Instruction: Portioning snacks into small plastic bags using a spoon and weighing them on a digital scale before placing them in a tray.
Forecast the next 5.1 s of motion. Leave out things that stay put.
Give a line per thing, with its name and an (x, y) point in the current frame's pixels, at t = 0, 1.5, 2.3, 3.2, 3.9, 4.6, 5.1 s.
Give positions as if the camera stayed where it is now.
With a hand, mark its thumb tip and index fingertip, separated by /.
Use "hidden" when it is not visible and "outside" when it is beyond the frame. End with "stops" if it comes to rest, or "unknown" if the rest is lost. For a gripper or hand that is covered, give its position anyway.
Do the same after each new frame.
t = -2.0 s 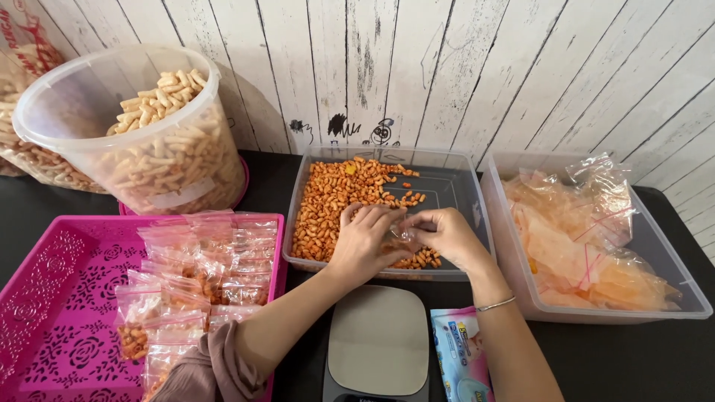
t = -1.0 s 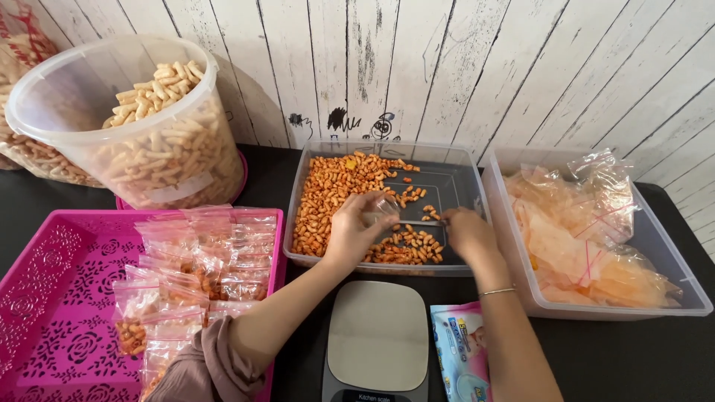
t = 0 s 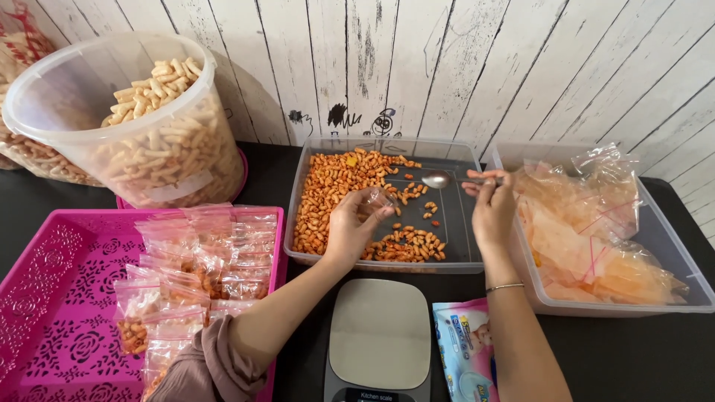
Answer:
small clear zip bag: (375, 205) (379, 207) (372, 208) (369, 205) (376, 207) (379, 214) (359, 198)
metal spoon: (458, 180) (423, 194) (467, 178) (419, 221) (431, 186) (395, 208) (468, 185)
left hand: (395, 209)/(378, 192) (398, 218)/(375, 189) (389, 209)/(369, 188) (388, 204)/(368, 178) (392, 213)/(368, 179) (398, 220)/(378, 181) (377, 199)/(361, 178)
right hand: (491, 179)/(485, 176) (463, 180)/(456, 179) (505, 166)/(493, 169) (446, 198)/(437, 200) (482, 172)/(471, 173) (403, 207)/(391, 204) (499, 169)/(488, 172)

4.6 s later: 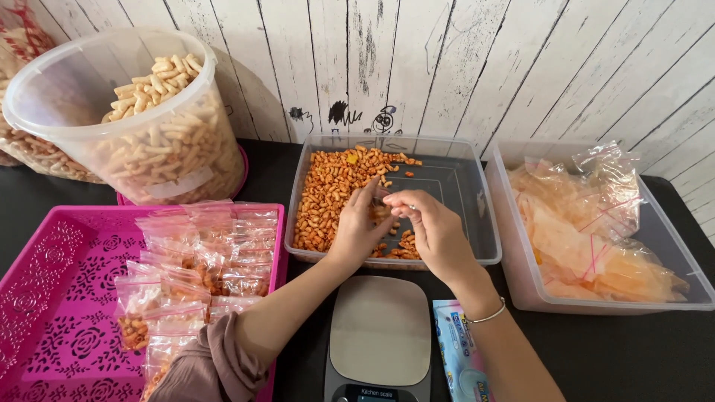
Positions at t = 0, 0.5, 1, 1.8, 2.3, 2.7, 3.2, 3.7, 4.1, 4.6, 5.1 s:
small clear zip bag: (380, 211) (359, 194) (366, 197) (366, 198) (367, 198) (366, 198) (370, 200) (371, 206) (375, 212) (390, 220) (386, 218)
metal spoon: (395, 204) (469, 182) (441, 209) (455, 206) (426, 217) (444, 192) (423, 181) (415, 213) hidden hidden hidden
left hand: (399, 217)/(379, 178) (377, 195)/(361, 175) (384, 203)/(365, 175) (385, 203)/(362, 177) (386, 203)/(363, 178) (384, 203)/(362, 177) (389, 208)/(365, 179) (393, 208)/(364, 197) (399, 211)/(367, 202) (391, 207)/(380, 206) (386, 201)/(376, 201)
right hand: (404, 203)/(392, 200) (499, 165)/(489, 168) (473, 183)/(462, 185) (488, 176)/(477, 181) (457, 191)/(447, 194) (494, 173)/(484, 171) (464, 180)/(454, 178) (445, 200)/(448, 194) (376, 248)/(380, 214) (378, 239)/(385, 219) (387, 223)/(387, 215)

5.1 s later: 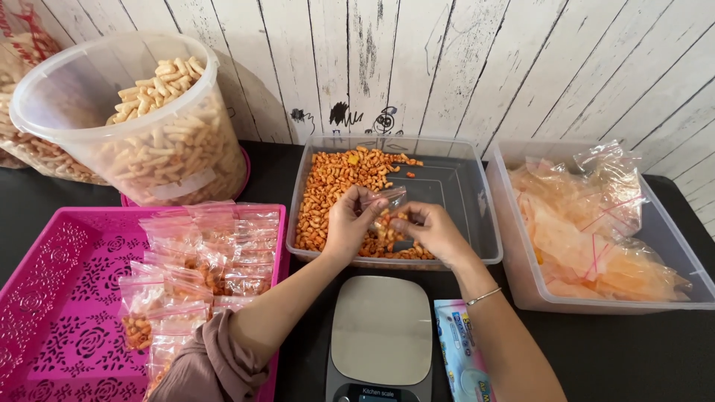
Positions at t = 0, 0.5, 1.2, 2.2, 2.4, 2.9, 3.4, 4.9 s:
small clear zip bag: (388, 218) (402, 202) (399, 220) (387, 316) (386, 315) (385, 317) (386, 316) (397, 284)
left hand: (387, 201)/(377, 201) (401, 224)/(383, 199) (392, 206)/(387, 201) (374, 290)/(368, 295) (371, 293)/(368, 283) (358, 286)/(357, 271) (366, 279)/(358, 265) (383, 274)/(378, 267)
right hand: (388, 223)/(388, 215) (409, 198)/(407, 198) (399, 207)/(400, 200) (400, 293)/(402, 290) (397, 295)/(401, 282) (417, 288)/(421, 277) (412, 289)/(415, 279) (431, 269)/(428, 260)

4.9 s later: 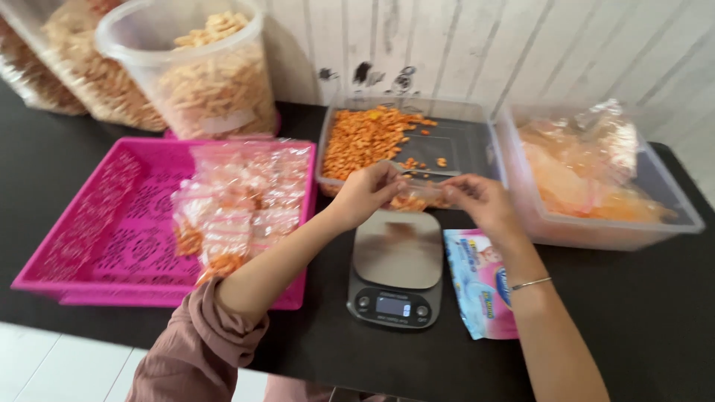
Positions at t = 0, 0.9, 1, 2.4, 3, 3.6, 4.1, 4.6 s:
small clear zip bag: (416, 195) (152, 238) (148, 242) (193, 243) stops
left hand: (404, 190)/(398, 187) (123, 212)/(125, 221) (122, 218)/(122, 231) (200, 226)/(194, 225) (225, 180)/(224, 178) (418, 179)/(412, 174) (452, 174)/(438, 178) (447, 179)/(435, 184)
right hand: (444, 190)/(442, 184) (453, 162)/(452, 163) (452, 163)/(452, 165) (453, 165)/(455, 170) (452, 168)/(452, 171) (453, 168)/(447, 166) (514, 149)/(514, 143) (580, 146)/(580, 138)

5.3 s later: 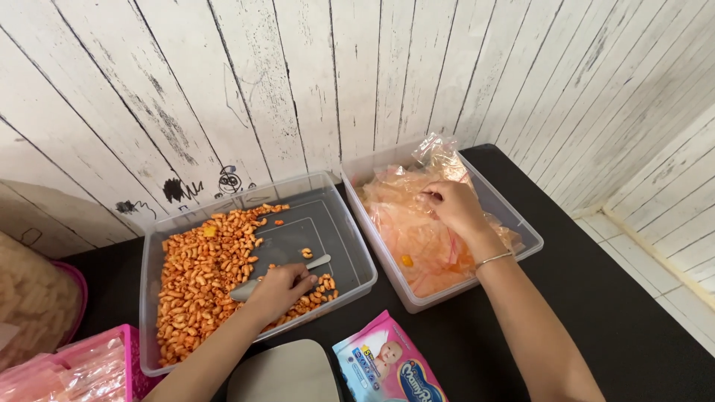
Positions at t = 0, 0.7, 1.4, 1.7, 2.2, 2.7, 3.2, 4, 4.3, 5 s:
small clear zip bag: (420, 195) (421, 185) (295, 215) (259, 247) (265, 260) (266, 256) (259, 272) (258, 261) (267, 263) (268, 277)
left hand: (315, 283)/(305, 291) (315, 284)/(306, 291) (276, 244)/(287, 245) (243, 255)/(247, 254) (247, 266)/(247, 263) (247, 268)/(248, 267) (256, 266)/(255, 274) (249, 265)/(232, 250) (243, 262)/(256, 270) (286, 294)/(267, 250)
right hand: (419, 200)/(416, 198) (424, 189)/(424, 175) (319, 206)/(320, 202) (277, 236)/(280, 230) (288, 239)/(283, 237) (242, 279)/(236, 269) (262, 271)/(259, 263) (275, 256)/(263, 255) (277, 257)/(266, 250) (273, 275)/(271, 270)

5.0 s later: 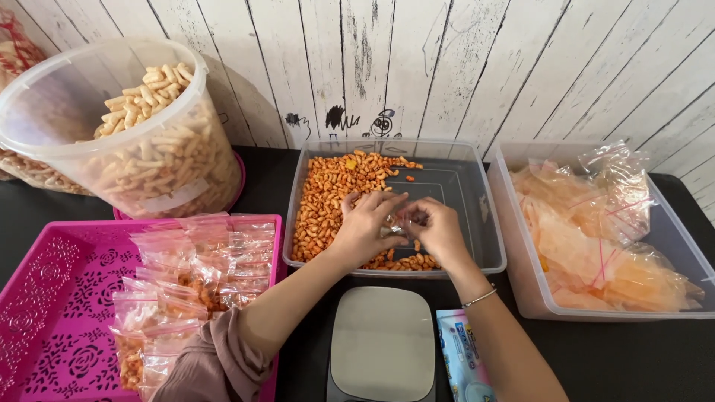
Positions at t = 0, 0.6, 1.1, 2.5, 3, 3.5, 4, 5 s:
metal spoon: (398, 231) (398, 231) (403, 230) (433, 201) (445, 188) (411, 198) (448, 185) (416, 211)
small clear zip bag: (397, 222) (395, 216) (369, 189) (361, 186) (375, 198) (383, 206) (360, 189) (357, 187)
left hand: (407, 244)/(404, 197) (404, 231)/(395, 203) (389, 203)/(367, 182) (380, 195)/(357, 176) (390, 213)/(374, 185) (395, 218)/(383, 194) (376, 191)/(360, 183) (374, 191)/(346, 170)
right hand: (401, 222)/(402, 217) (404, 208)/(403, 206) (424, 236)/(425, 229) (469, 186)/(449, 192) (486, 176)/(465, 181) (432, 186)/(420, 194) (488, 178)/(467, 184) (448, 198)/(434, 201)

